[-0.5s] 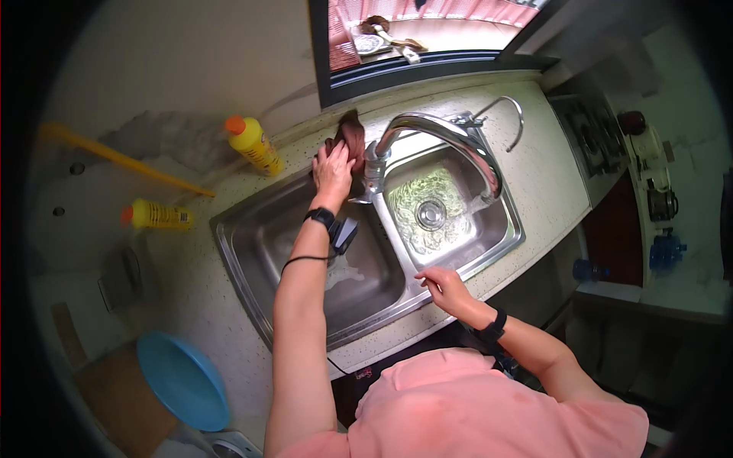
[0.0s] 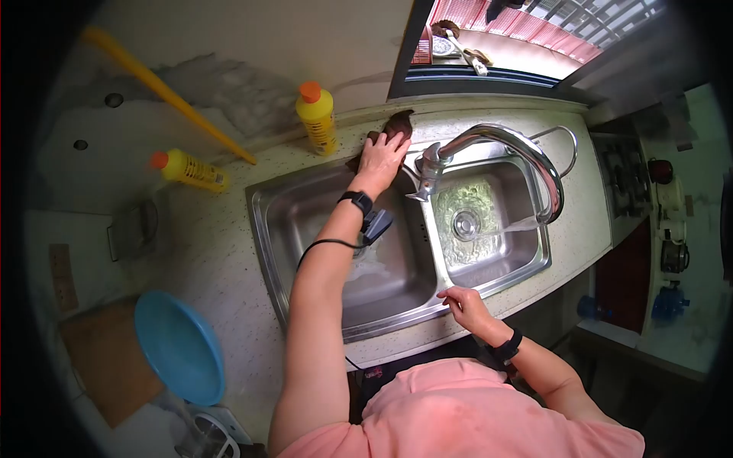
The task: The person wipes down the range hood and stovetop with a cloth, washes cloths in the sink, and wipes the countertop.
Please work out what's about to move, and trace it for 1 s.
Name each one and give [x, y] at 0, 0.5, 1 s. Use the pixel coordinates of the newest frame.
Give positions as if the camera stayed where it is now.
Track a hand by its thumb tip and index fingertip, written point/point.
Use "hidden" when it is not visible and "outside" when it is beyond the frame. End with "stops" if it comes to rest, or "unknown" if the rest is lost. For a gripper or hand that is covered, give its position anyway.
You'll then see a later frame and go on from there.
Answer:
dark brown cloth: [389, 135] [331, 168] [266, 244]
left hand: [395, 157]/[408, 140] [312, 192]/[340, 173] [260, 275]/[257, 249]
right hand: [452, 298]/[442, 295] [437, 301]/[429, 298] [437, 301]/[428, 298]

